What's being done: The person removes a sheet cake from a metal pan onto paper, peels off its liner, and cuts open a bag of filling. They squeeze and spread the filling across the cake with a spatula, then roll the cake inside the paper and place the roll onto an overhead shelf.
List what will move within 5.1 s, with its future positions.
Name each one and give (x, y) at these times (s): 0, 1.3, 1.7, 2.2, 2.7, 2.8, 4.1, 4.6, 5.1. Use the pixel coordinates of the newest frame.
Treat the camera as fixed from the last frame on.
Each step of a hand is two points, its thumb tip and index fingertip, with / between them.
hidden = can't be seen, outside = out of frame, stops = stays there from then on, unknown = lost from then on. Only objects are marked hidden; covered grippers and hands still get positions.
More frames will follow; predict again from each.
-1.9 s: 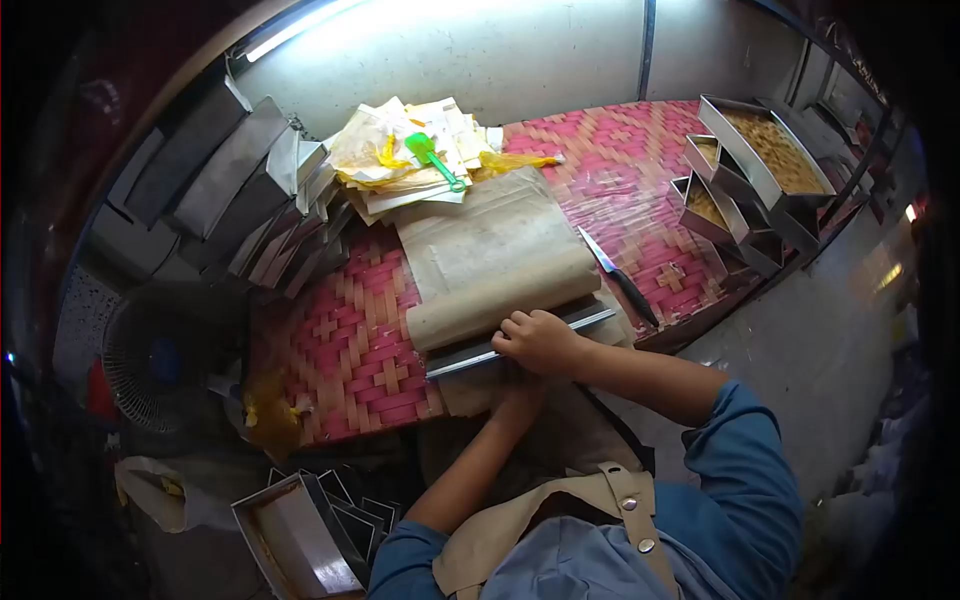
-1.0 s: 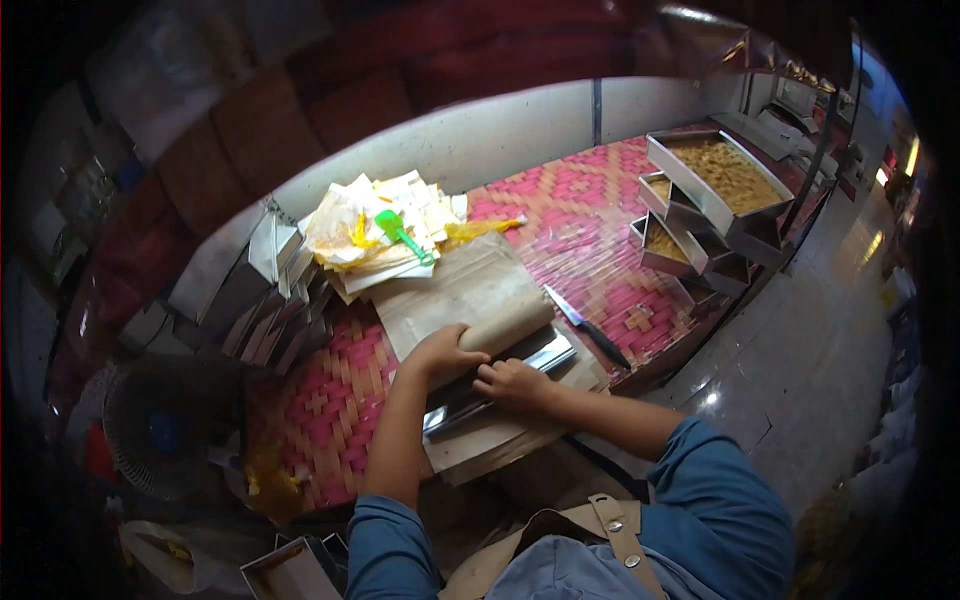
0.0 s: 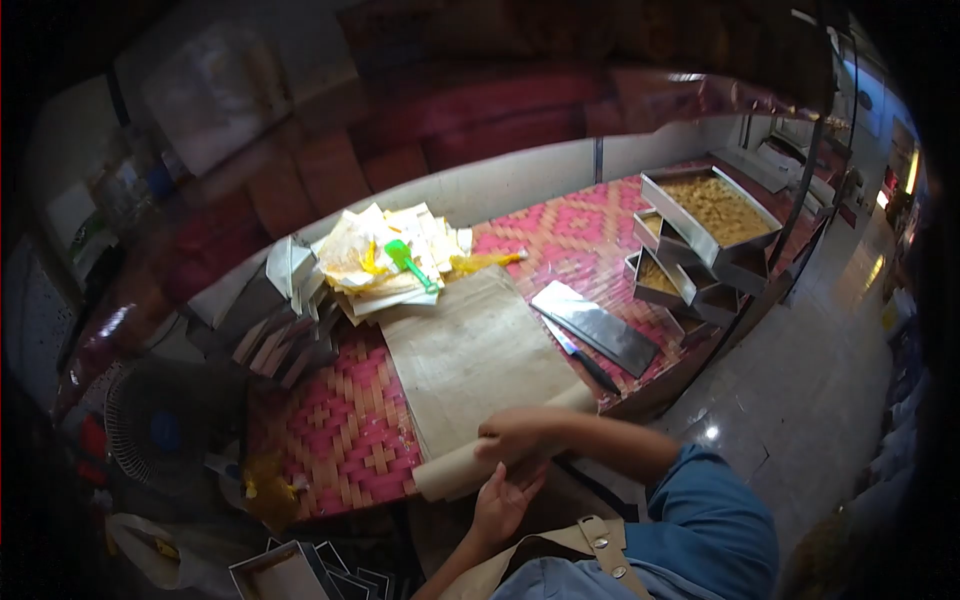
cake roll wrapped in brown paper: (502, 446) hidden hidden (415, 35) stops
black-handled knife: (578, 352) (578, 352) (578, 352) (695, 286) (748, 236) (737, 247) (495, 320) (520, 357) (551, 405)
square metal cake pan: (710, 211) (710, 211) (710, 211) (710, 211) (683, 226) (653, 233) (497, 409) stops
square golden sheet cake: (715, 208) (715, 208) (715, 208) (715, 208) (689, 218) (658, 230) (495, 412) stops
left hand: (503, 467)/(520, 450) (545, 441)/(547, 407) (526, 474)/(506, 432) (516, 470)/(511, 442) (483, 461)/(471, 442) (474, 450)/(450, 426) (442, 436)/(421, 416) stops
right hand: (483, 454)/(487, 440) (373, 57)/(363, 38) (543, 271)/(561, 247) (682, 288)/(692, 287) (717, 256)/(716, 261) (704, 276)/(706, 279) (510, 304)/(512, 307) (533, 332)/(536, 330) (595, 402)/(595, 400)

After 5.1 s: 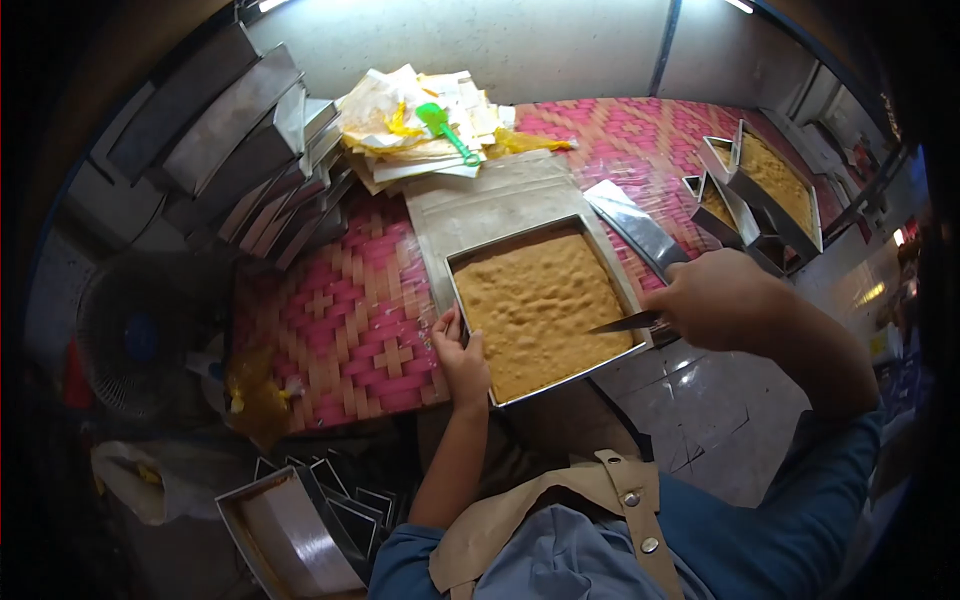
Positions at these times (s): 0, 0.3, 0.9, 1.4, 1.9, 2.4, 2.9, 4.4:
black-handled knife: (638, 319) (536, 385) (594, 343) (601, 268) (603, 213) (627, 243) stops
left hand: (477, 334)/(453, 314) (486, 347)/(460, 324) (469, 340)/(458, 325) (470, 343)/(465, 323) (491, 351)/(461, 319) (466, 395)/(446, 356) unknown
right hand: (688, 327)/(683, 323) (587, 380)/(569, 372) (642, 333)/(632, 331) (451, 259)/(447, 255) (619, 233)/(612, 216) (639, 272)/(640, 256) (678, 328)/(677, 320) (638, 260)/(635, 252)

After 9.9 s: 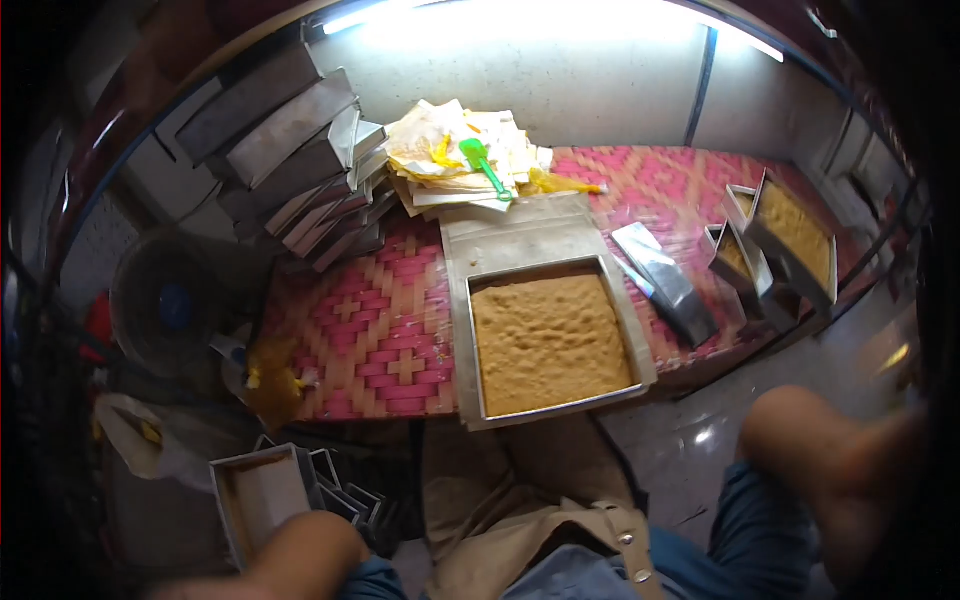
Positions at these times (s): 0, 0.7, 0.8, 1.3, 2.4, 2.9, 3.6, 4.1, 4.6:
square metal cake pan: (552, 340) (552, 340) (552, 340) (551, 341) (553, 326) (553, 316) (553, 312) (551, 310) (574, 295)
square golden sheet cake: (550, 343) (550, 343) (550, 343) (549, 344) hidden hidden hidden hidden (522, 339)

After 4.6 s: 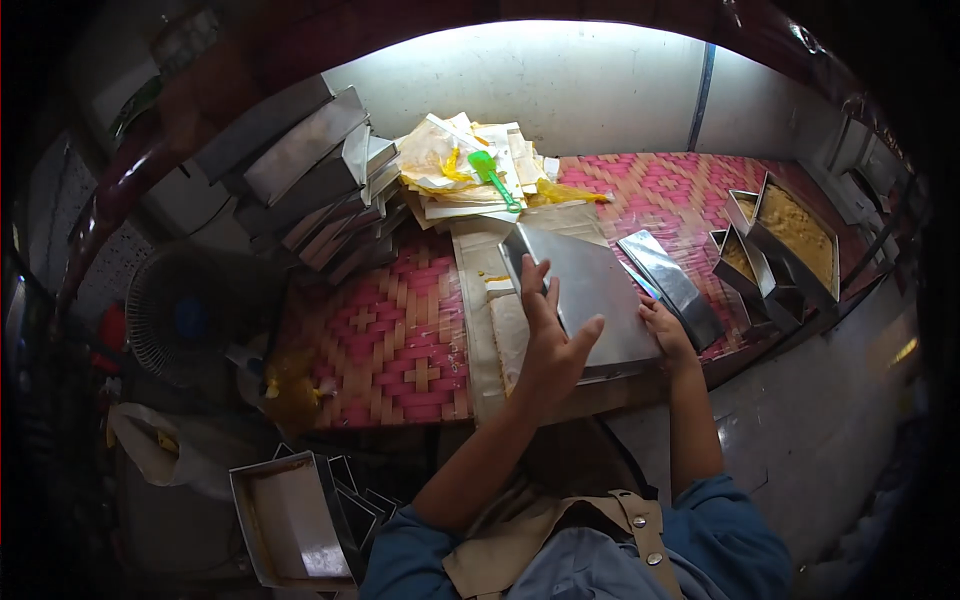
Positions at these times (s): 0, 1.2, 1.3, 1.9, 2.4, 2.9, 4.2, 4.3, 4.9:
square metal cake pan: (582, 303) (276, 501) stops
stained white baking liner: (510, 328) (510, 328) (510, 328) (510, 328) (510, 328) (554, 328) hidden hidden (453, 146)
left hand: (587, 321)/(530, 261) (520, 553)/(532, 531) (515, 554)/(528, 533) (477, 383)/(474, 363) (474, 359)/(483, 348) (472, 364)/(483, 349) (501, 377)/(489, 352) (492, 377)/(479, 353) (347, 386)/(331, 372)
right hand: (640, 308)/(633, 296) (321, 563)/(288, 561) (327, 571)/(294, 570) (627, 318)/(633, 303) (611, 334)/(617, 317) (522, 410)/(524, 405) (494, 105)/(502, 107) (454, 137)/(461, 135) (627, 298)/(622, 294)

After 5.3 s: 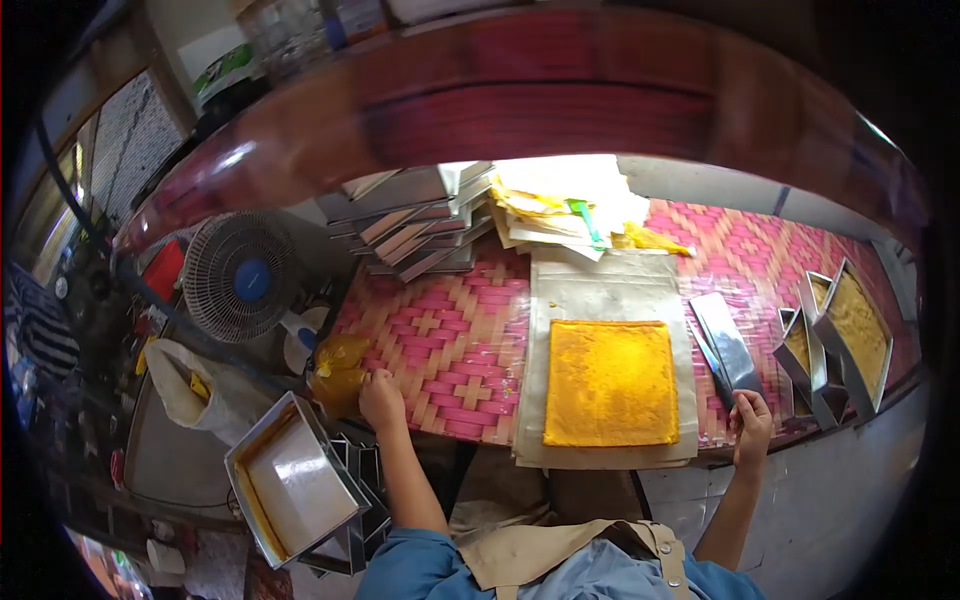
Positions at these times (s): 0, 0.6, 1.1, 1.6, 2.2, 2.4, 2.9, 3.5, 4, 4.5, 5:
black-handled knife: (715, 369) (715, 369) (721, 377) (606, 382) (486, 392) (484, 393) (446, 368) (675, 307) (713, 376) stops
plastic bag of amber filling: (342, 382) (468, 380) (459, 377) (461, 374) (460, 377) (459, 379) (464, 370) (461, 377) (480, 375) (634, 424) (654, 375)
left hand: (388, 377)/(389, 377) (519, 383)/(519, 364) (418, 353)/(428, 347) (421, 355)/(428, 352) (422, 355)/(423, 354) (423, 356)/(423, 354) (422, 361)/(414, 358) (425, 375)/(425, 369) (435, 372)/(442, 364) (567, 426)/(570, 409) (570, 527)/(580, 512)
right hand: (742, 394)/(736, 392) (732, 410)/(739, 396) (720, 400)/(730, 383) (612, 414)/(618, 387) (517, 428)/(498, 400) (514, 432)/(495, 400) (469, 406)/(453, 375) (678, 347)/(687, 320) (621, 423)/(605, 407) (685, 409)/(624, 392) (652, 377)/(673, 351)

